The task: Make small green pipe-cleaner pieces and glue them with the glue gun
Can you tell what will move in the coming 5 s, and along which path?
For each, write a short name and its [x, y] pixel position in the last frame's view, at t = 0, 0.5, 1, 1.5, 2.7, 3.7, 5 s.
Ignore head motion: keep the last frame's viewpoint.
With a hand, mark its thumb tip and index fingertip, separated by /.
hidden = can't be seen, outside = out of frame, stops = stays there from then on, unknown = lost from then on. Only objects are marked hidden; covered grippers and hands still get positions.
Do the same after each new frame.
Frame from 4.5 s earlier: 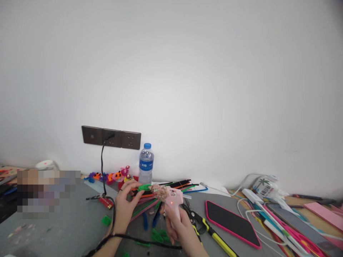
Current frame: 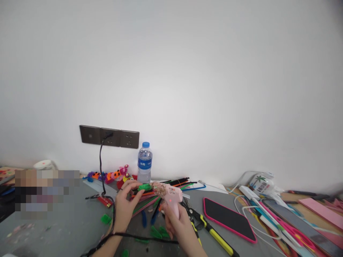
pink glue gun: [171, 196] [170, 195] [170, 196] [174, 195] [32, 239] [32, 234] hidden
folded green pipe-cleaner piece: [145, 187] [145, 188] [145, 187] [146, 187] [148, 190] [150, 190] [152, 193]
left hand: [142, 188]/[142, 188] [142, 189]/[142, 188] [141, 189]/[142, 188] [141, 189]/[142, 189] [145, 193]/[145, 191] [148, 192]/[146, 192] [149, 195]/[149, 194]
right hand: [165, 203]/[164, 214] [164, 204]/[161, 211] [164, 204]/[163, 216] [167, 201]/[166, 209] outside/[50, 241] outside [156, 223]/[153, 227]

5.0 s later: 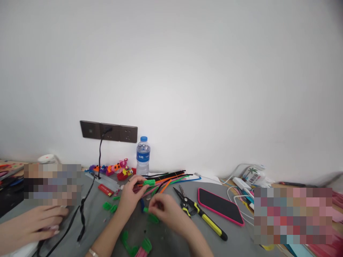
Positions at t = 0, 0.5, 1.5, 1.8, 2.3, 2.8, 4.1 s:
folded green pipe-cleaner piece: [150, 183] [155, 190] [156, 192] [156, 193] [156, 193] stops
small green pipe-cleaner piece: [146, 211] [164, 184] [162, 196] [162, 197] [161, 197] stops
left hand: [146, 185]/[146, 184] [153, 192]/[153, 191] [155, 195]/[155, 193] [155, 195]/[155, 193] [155, 195]/[155, 192] [154, 195]/[154, 191] [154, 196]/[152, 193]
right hand: [153, 209]/[150, 212] [167, 183]/[167, 187] [163, 190]/[163, 193] [163, 191]/[163, 194] [163, 192]/[162, 195] [162, 192]/[161, 195] [160, 193]/[160, 195]

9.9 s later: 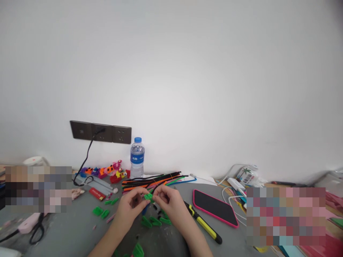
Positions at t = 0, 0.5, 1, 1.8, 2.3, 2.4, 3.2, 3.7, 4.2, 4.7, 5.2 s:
right hand: [154, 197]/[155, 200] [154, 198]/[154, 200] [155, 197]/[154, 201] [154, 198]/[155, 201] [154, 198]/[155, 201] [154, 198]/[155, 201] [154, 198]/[154, 201] [154, 198]/[154, 200] [154, 198]/[154, 201] [155, 198]/[157, 198] [155, 188]/[157, 187]

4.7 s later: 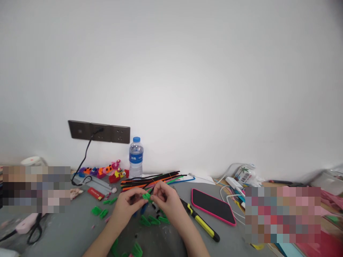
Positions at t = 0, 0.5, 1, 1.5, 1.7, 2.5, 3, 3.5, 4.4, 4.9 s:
small green pipe-cleaner piece: [150, 200] [148, 194] [149, 192] [149, 191] [150, 192] [150, 192] [150, 193] [152, 191] stops
left hand: [146, 199]/[147, 197] [144, 193]/[143, 190] [143, 193]/[142, 190] [143, 193]/[142, 191] [144, 193]/[142, 192] [146, 195]/[143, 193] [146, 195]/[144, 192] [147, 197]/[146, 192] [144, 194]/[144, 191] [145, 195]/[145, 192]
right hand: [154, 197]/[155, 197] [154, 187]/[156, 186] [148, 195]/[146, 189] [147, 195]/[148, 186] [148, 194]/[148, 185] [148, 193]/[151, 188] [149, 192]/[152, 189] [149, 194]/[153, 188] [149, 192]/[153, 183] [151, 192]/[152, 180]

